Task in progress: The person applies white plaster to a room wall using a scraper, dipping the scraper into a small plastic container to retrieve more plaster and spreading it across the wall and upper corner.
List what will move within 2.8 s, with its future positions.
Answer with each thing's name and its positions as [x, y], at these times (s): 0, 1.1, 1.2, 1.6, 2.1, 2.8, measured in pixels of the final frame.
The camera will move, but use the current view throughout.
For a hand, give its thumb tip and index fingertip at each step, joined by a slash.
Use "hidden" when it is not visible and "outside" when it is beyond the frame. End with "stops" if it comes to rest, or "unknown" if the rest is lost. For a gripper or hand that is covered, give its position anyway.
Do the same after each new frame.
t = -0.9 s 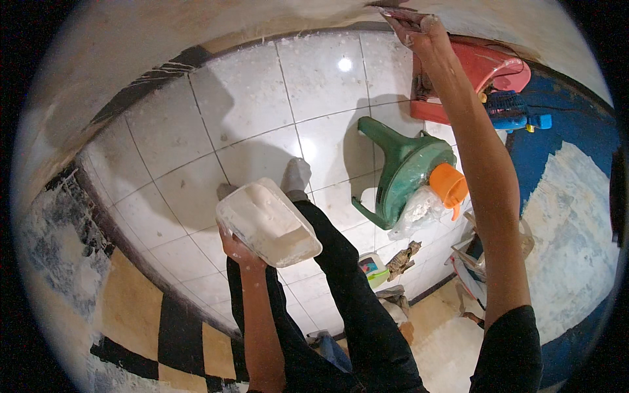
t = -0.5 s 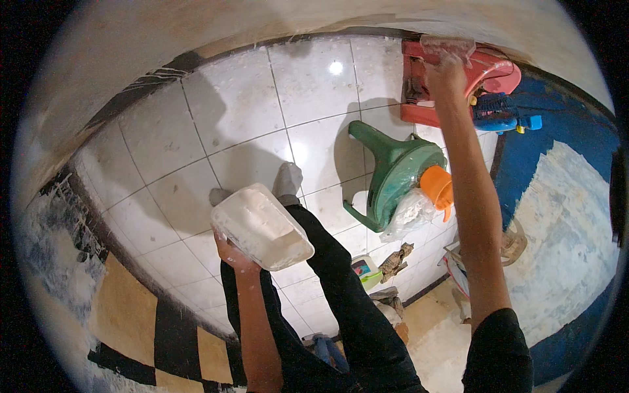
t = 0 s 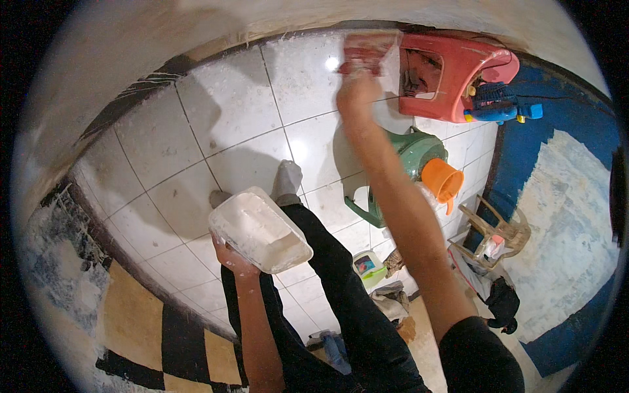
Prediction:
red plaster scraper: [369, 51] [187, 42] [218, 42] [150, 65] [248, 28] [231, 30]
white plastic plaster container: [259, 230] [236, 270] [218, 278] [204, 283] [209, 283] [202, 278]
left hand: [211, 230]/[226, 207] [191, 274]/[204, 252] [179, 281]/[191, 259] [164, 284]/[175, 265] [167, 283]/[178, 262] [158, 278]/[170, 260]
right hand: [362, 56]/[364, 52] [190, 86]/[188, 72] [211, 83]/[213, 63] [159, 98]/[161, 82] [244, 30]/[238, 25] [232, 29]/[228, 22]

